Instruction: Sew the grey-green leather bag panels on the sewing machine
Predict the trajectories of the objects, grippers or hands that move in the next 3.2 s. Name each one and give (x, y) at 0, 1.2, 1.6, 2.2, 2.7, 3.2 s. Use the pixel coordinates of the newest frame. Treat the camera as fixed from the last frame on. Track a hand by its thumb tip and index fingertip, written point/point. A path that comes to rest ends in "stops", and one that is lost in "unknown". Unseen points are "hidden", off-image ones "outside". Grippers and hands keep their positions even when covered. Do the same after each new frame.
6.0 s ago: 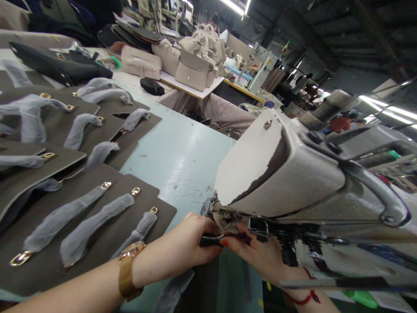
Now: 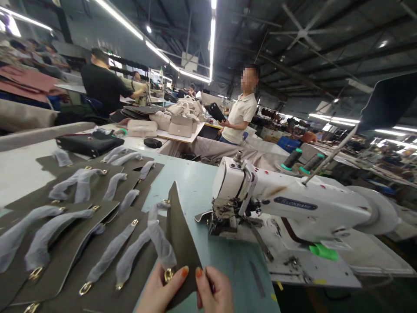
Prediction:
grey-green leather bag panel with wrapped handle: (177, 248) (201, 224) (202, 218) (200, 219) (201, 215) (200, 211)
small dark thread snips: hidden hidden (220, 238) (220, 237) (220, 237) (215, 246)
left hand: (185, 266)/(183, 260) (209, 217)/(208, 218) (211, 222)/(210, 222) (209, 221)/(206, 228) (210, 217)/(205, 226) (209, 217)/(203, 225)
right hand: (196, 270)/(199, 302) (214, 226)/(210, 249) (214, 228)/(210, 247) (213, 227)/(210, 247) (213, 227)/(209, 247) (208, 236)/(203, 253)

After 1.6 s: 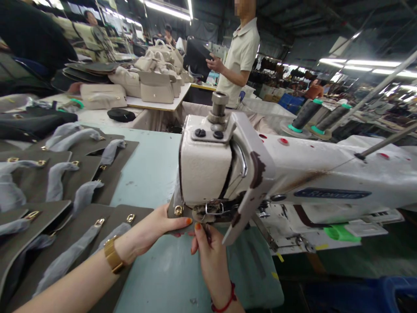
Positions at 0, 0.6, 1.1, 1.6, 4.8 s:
grey-green leather bag panel with wrapped handle: (180, 213) (179, 214) (179, 210) (176, 204) (157, 236)
small dark thread snips: (208, 234) (208, 232) (208, 233) (201, 245) (206, 243)
left hand: (192, 220)/(193, 217) (191, 215)/(189, 222) (191, 211)/(186, 223) (191, 211)/(183, 222) (168, 257)/(169, 225)
right hand: (199, 223)/(195, 247) (198, 222)/(195, 248) (197, 221)/(194, 247) (192, 234)/(185, 257) (197, 236)/(192, 246)

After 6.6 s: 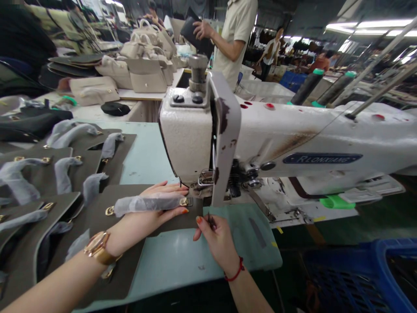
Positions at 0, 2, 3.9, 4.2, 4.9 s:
grey-green leather bag panel with wrapped handle: (153, 209) (161, 203) (160, 224) (155, 227) (174, 248)
small dark thread snips: (211, 222) (211, 208) (198, 211) (196, 208) (206, 212)
left hand: (184, 209)/(186, 195) (190, 204)/(189, 217) (172, 202)/(172, 206) unknown
right hand: (200, 216)/(196, 238) (200, 199)/(198, 213) (190, 205)/(183, 215) (186, 200)/(182, 213) (194, 206)/(191, 219)

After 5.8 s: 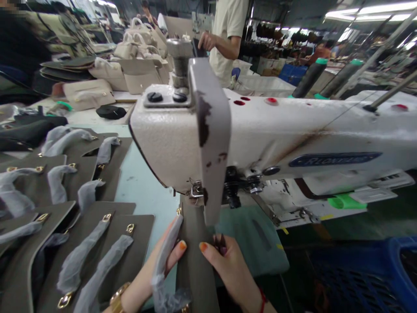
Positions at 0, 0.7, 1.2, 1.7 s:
grey-green leather bag panel with wrapped handle: (192, 261) (192, 265) (187, 249) (185, 235)
small dark thread snips: (218, 243) (218, 247) (215, 231) (213, 216)
left hand: (184, 240)/(185, 218) (182, 260)/(188, 233) unknown
right hand: (201, 244)/(200, 253) (202, 243)/(201, 257) (199, 226)/(196, 236) (198, 213)/(194, 213)

